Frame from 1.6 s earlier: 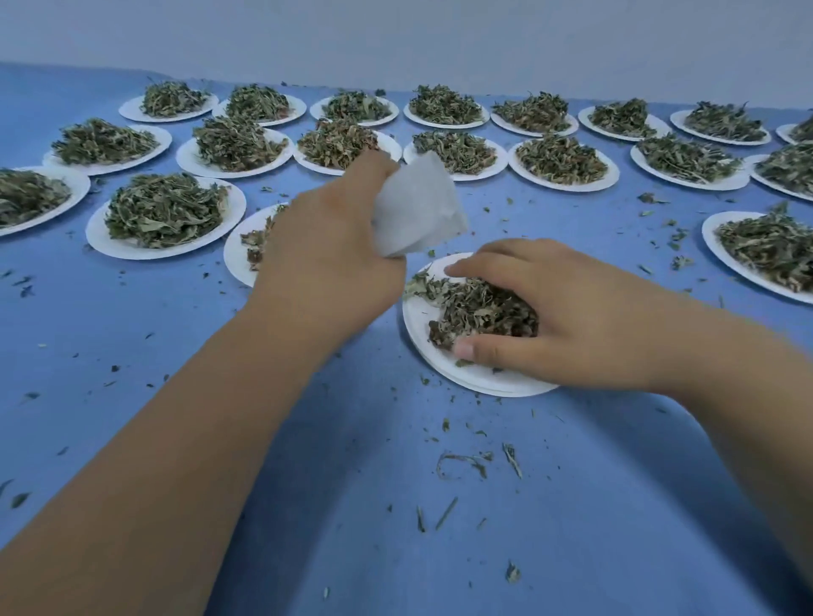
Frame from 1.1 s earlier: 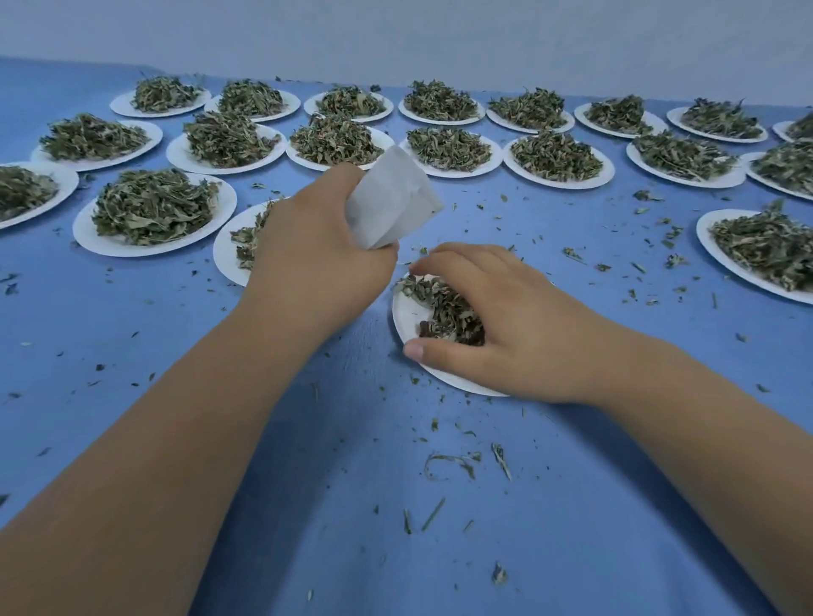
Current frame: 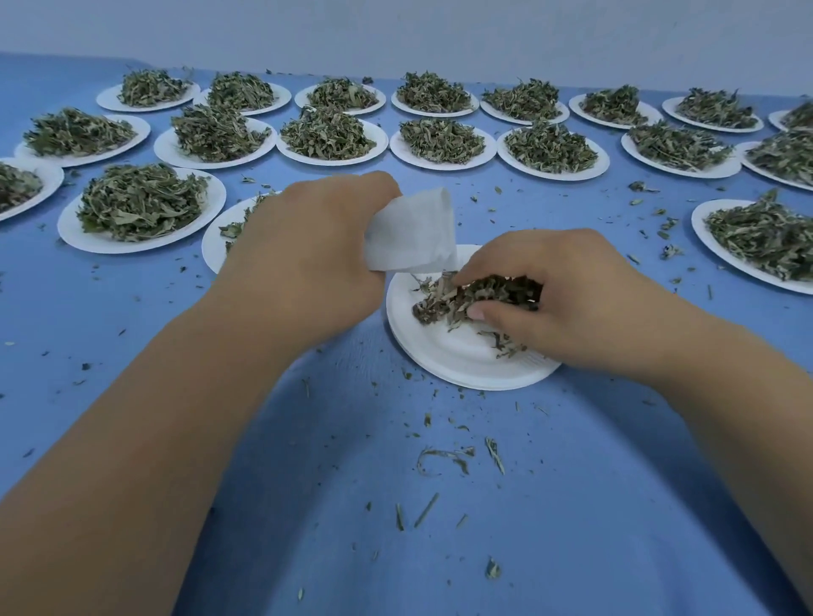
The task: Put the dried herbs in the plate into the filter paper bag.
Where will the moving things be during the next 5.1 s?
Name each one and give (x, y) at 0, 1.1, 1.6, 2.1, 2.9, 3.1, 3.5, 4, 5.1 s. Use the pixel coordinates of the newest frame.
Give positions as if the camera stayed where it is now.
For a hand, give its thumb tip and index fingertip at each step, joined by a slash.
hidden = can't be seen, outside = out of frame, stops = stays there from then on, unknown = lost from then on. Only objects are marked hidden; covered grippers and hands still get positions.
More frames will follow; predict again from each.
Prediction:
white filter paper bag: (406, 234) (428, 267) (415, 262) (398, 276) (402, 265) (401, 265) (415, 262) (426, 261) (447, 269)
bunch of dried herbs: (480, 302) (480, 321) (488, 317) (460, 303) (500, 269) (502, 254) (500, 241) (482, 248) (483, 261)
left hand: (364, 250)/(390, 224) (386, 277)/(411, 248) (366, 266)/(392, 246) (337, 277)/(374, 258) (341, 270)/(363, 254) (342, 272)/(361, 255) (351, 266)/(373, 255) (381, 276)/(400, 255) (471, 307)/(449, 239)
right hand: (472, 310)/(450, 283) (456, 286)/(504, 257) (498, 254)/(479, 233) (430, 327)/(424, 279) (472, 278)/(465, 253) (477, 264)/(476, 244) (471, 251)/(473, 236) (461, 274)/(448, 263) (494, 271)/(465, 247)

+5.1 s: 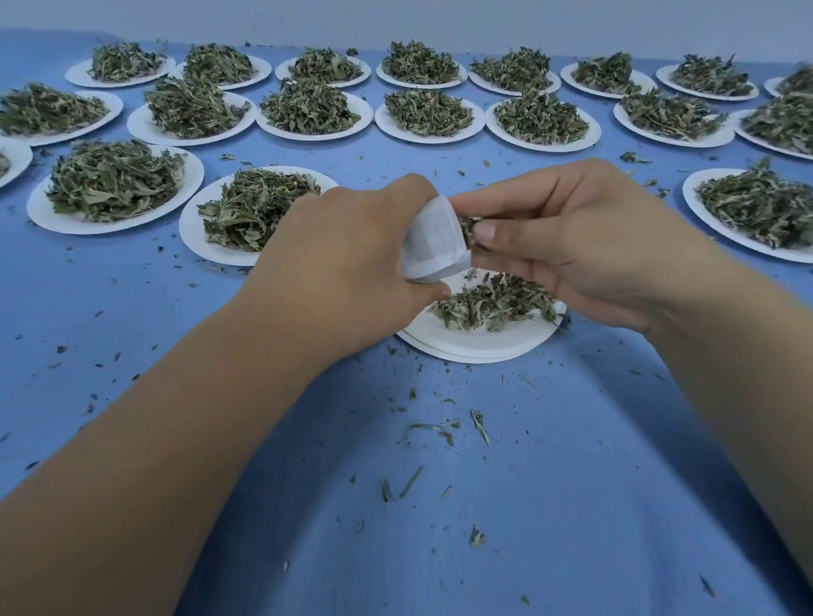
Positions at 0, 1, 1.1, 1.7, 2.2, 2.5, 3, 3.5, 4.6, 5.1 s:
white filter paper bag: (431, 241) (410, 212) (407, 211) (376, 194) (346, 181) (365, 193) (355, 193) (307, 169) (346, 187) (336, 172)
bunch of dried herbs: (466, 231) (452, 208) (448, 207) (425, 184) (388, 161) (408, 178) (403, 148) (312, 74) (383, 144) (371, 142)
left hand: (456, 280)/(433, 210) (440, 248)/(437, 174) (437, 248)/(433, 175) (427, 225)/(406, 160) (401, 212)/(380, 150) (426, 234)/(411, 166) (427, 220)/(412, 151) (369, 171)/(350, 120) (417, 220)/(403, 154) (398, 209)/(385, 144)
right hand: (479, 242)/(448, 217) (505, 209)/(480, 170) (495, 216)/(466, 184) (501, 194)/(498, 183) (510, 204)/(502, 198) (486, 231)/(460, 192) (455, 217)/(446, 201) (476, 225)/(472, 215) (461, 220)/(458, 202) (489, 178)/(480, 140)

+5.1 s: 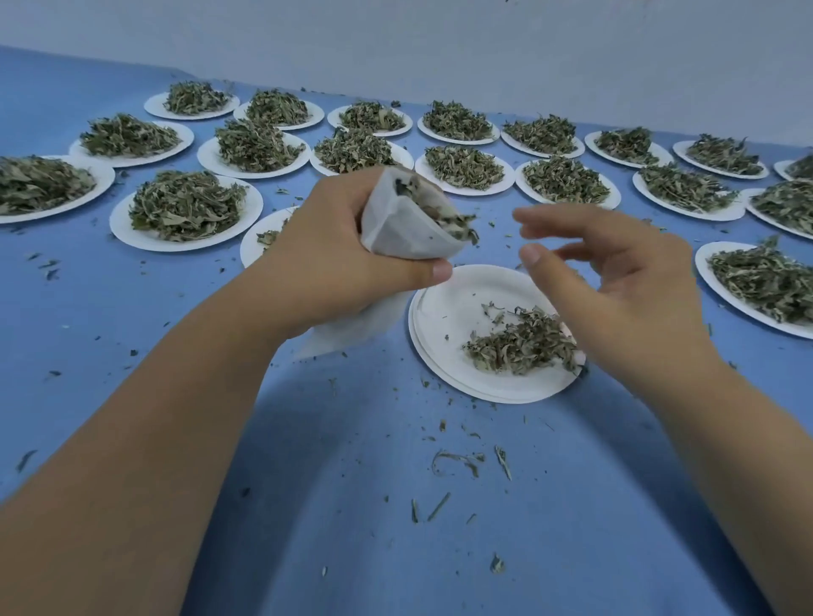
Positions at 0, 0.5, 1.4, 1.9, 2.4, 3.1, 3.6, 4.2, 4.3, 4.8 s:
white filter paper bag: (400, 229) (438, 275) (453, 285) (455, 290) (473, 311) (466, 304) (467, 310) (436, 218) (414, 195) (431, 236)
bunch of dried herbs: (442, 215) (469, 266) (480, 274) (499, 359) stops
left hand: (451, 265)/(442, 208) (468, 310)/(477, 262) (467, 316)/(489, 239) (448, 315)/(490, 231) (463, 310)/(511, 256) (466, 308)/(515, 205) (467, 309)/(523, 209) (429, 255)/(424, 201) (410, 234)/(400, 190) (427, 266)/(407, 235)
right hand: (527, 244)/(522, 212) (498, 276)/(481, 265) (505, 278)/(490, 269) (521, 255)/(478, 308) (503, 256)/(462, 323) (519, 239)/(471, 301) (481, 282)/(461, 354) (573, 240)/(538, 225) (557, 245)/(538, 244) (467, 343)/(453, 294)

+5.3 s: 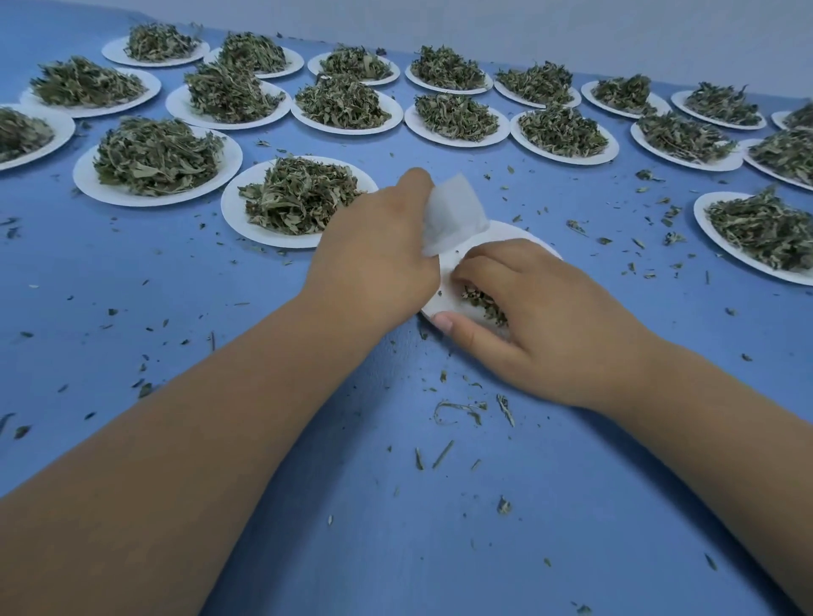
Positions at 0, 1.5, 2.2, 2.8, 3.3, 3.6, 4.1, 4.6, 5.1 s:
white filter paper bag: (448, 217) (460, 211) (464, 219) (448, 187) (439, 173) (431, 163) (428, 163) (430, 166) (425, 161)
bunch of dried herbs: (484, 302) hidden hidden (478, 126) (467, 96) (445, 63) (424, 41) (424, 40) (427, 87)
left hand: (417, 241)/(417, 207) (433, 236)/(434, 203) (440, 239)/(450, 204) (447, 213)/(450, 170) (452, 195)/(449, 136) (453, 187)/(444, 139) (455, 189)/(445, 124) (453, 192)/(449, 144) (448, 187)/(441, 134)
right hand: (443, 310)/(463, 294) (468, 123)/(502, 180) (431, 64)/(480, 144) outside/(466, 83) outside/(445, 48) outside/(403, 20) outside/(340, 16) outside/(379, 9) outside/(474, 68)

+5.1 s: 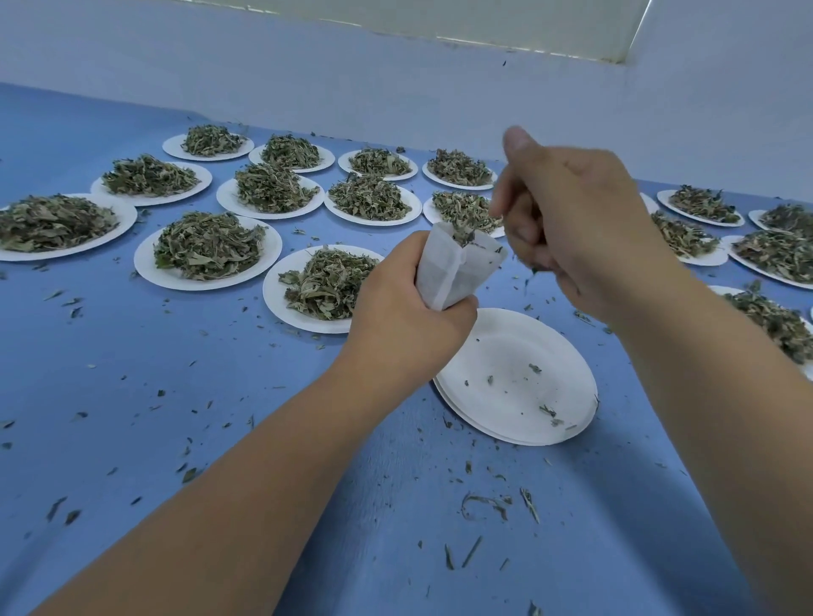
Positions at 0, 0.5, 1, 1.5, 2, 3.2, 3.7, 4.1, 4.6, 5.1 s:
white filter paper bag: (453, 269) (428, 255) (435, 274) (457, 278) (457, 278) (462, 276) (468, 296) (471, 295) (469, 297) (451, 276)
bunch of dried herbs: (467, 232) (440, 230) (444, 243) (469, 250) (472, 251) (481, 252) hidden hidden hidden hidden
left hand: (473, 291)/(468, 249) (462, 278)/(444, 228) (478, 281)/(451, 223) (483, 313)/(467, 250) (478, 315)/(465, 261) (462, 312)/(461, 266) (457, 322)/(468, 282) (484, 326)/(477, 295) (471, 320)/(472, 297) (453, 298)/(454, 266)
right hand: (508, 128)/(501, 209) (528, 275)/(503, 305) (551, 348)/(516, 350) (515, 386)/(496, 340) (533, 388)/(505, 360) (518, 331)/(501, 320) (493, 289)/(491, 286) (504, 287)/(479, 272) (497, 285)/(492, 265) (494, 257)/(478, 233)

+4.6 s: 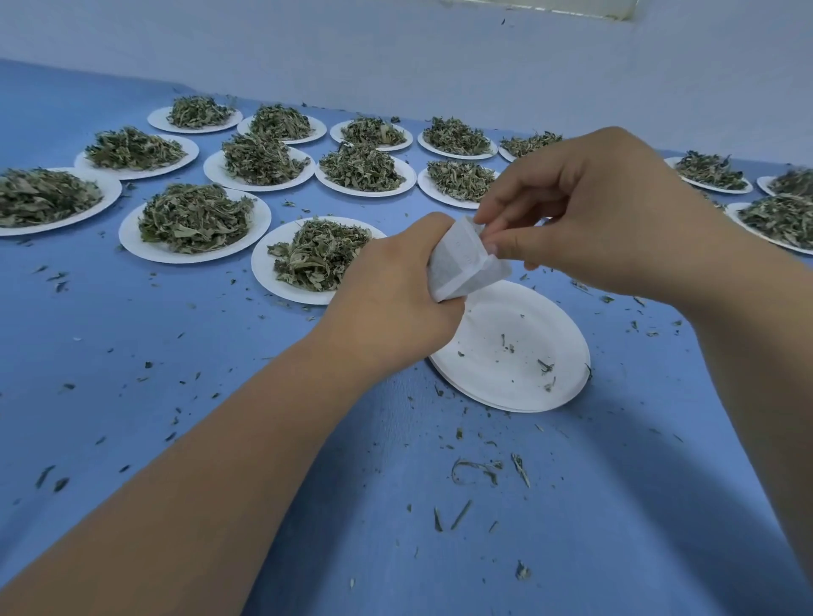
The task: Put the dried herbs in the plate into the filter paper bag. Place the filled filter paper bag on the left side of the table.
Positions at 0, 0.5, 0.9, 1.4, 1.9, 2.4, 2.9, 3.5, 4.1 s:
white filter paper bag: (460, 262) (442, 241) (432, 233) (428, 231) (421, 220) (299, 227) (173, 242) outside outside
left hand: (462, 287)/(462, 261) (444, 265)/(445, 231) (433, 260)/(428, 232) (425, 261)/(418, 241) (417, 247)/(423, 210) (306, 251)/(306, 221) (198, 269)/(178, 247) outside outside
right hand: (488, 248)/(482, 227) (485, 219)/(467, 193) (538, 204)/(433, 183) (512, 201)/(413, 77) (450, 184)/(395, 30) (321, 207)/(287, 133) (185, 217)/(191, 197) outside outside

